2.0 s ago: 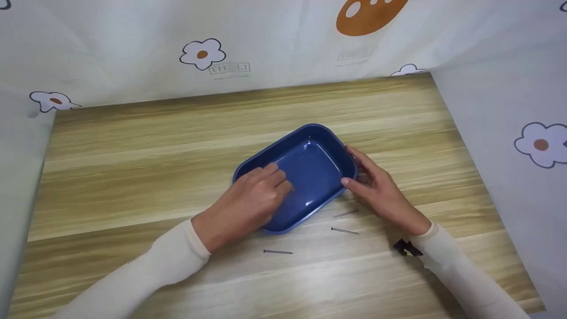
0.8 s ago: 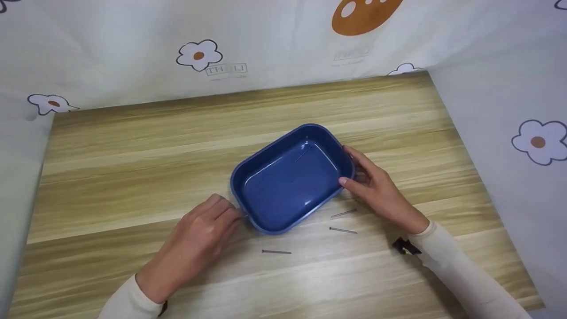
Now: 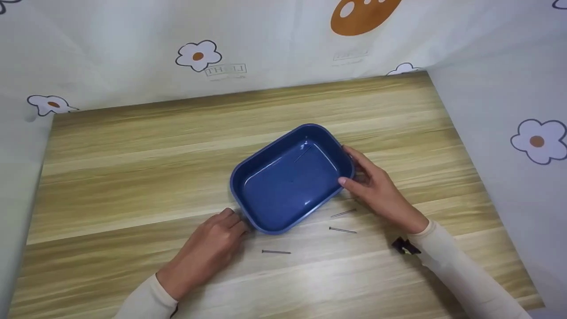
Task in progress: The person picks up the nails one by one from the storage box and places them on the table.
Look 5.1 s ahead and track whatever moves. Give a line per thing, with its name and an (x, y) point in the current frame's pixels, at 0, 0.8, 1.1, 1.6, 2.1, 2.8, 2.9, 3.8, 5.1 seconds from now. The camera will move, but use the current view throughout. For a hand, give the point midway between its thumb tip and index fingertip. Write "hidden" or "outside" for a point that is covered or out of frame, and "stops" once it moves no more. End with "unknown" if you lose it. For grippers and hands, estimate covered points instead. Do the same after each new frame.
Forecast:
left hand: (238, 233) (240, 233) (242, 232) (232, 202) (260, 192) (276, 182) (277, 181) (280, 180) (289, 171)

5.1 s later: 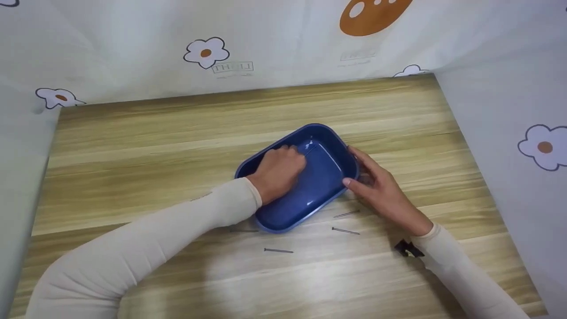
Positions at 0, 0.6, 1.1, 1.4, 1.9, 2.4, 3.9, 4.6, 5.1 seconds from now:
gray metal nail: hidden hidden hidden (310, 155) (305, 161) (299, 173) (248, 195) (230, 216) (225, 219)
left hand: (293, 170) (293, 164) (293, 164) (292, 165) (287, 172) (283, 178) (232, 209) (216, 230) (208, 232)

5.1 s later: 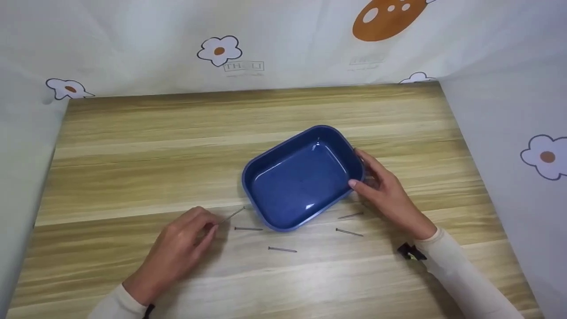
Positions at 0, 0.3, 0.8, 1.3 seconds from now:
left hand: (214, 229) (215, 224) (221, 218) (221, 215)

